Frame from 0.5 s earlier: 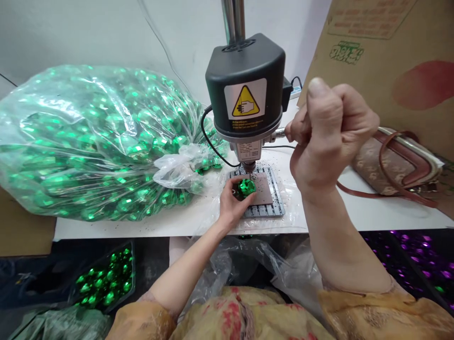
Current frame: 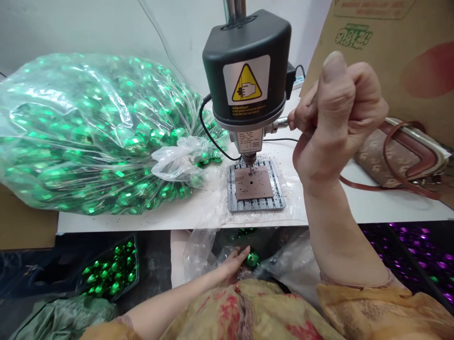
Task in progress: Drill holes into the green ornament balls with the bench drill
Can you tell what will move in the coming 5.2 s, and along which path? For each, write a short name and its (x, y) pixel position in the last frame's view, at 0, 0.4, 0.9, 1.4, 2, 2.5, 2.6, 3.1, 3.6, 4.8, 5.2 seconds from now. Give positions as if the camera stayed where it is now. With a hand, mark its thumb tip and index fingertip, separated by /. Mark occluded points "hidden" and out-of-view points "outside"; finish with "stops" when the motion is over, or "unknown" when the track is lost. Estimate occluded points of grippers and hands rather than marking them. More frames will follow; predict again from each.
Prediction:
green faceted ornament ball: hidden hidden (216, 157) (235, 178) (246, 175) (252, 177) (252, 178) (252, 178) (252, 177) (247, 245) hidden
left hand: (249, 243)/(250, 242) (249, 234)/(254, 233) (220, 164)/(220, 155) (235, 176)/(227, 166) (250, 178)/(241, 170) (258, 183)/(248, 171) (258, 184)/(249, 171) (258, 184)/(249, 171) (259, 184)/(249, 171) (247, 251)/(249, 237) (223, 201)/(231, 200)
right hand: (336, 63)/(315, 113) (336, 66)/(317, 117) (336, 69)/(317, 119) (335, 73)/(319, 120) (335, 74)/(315, 122) (335, 74)/(314, 124) (332, 81)/(313, 128) (322, 118)/(317, 156) (311, 138)/(316, 164) (340, 44)/(324, 100) (339, 57)/(319, 109)

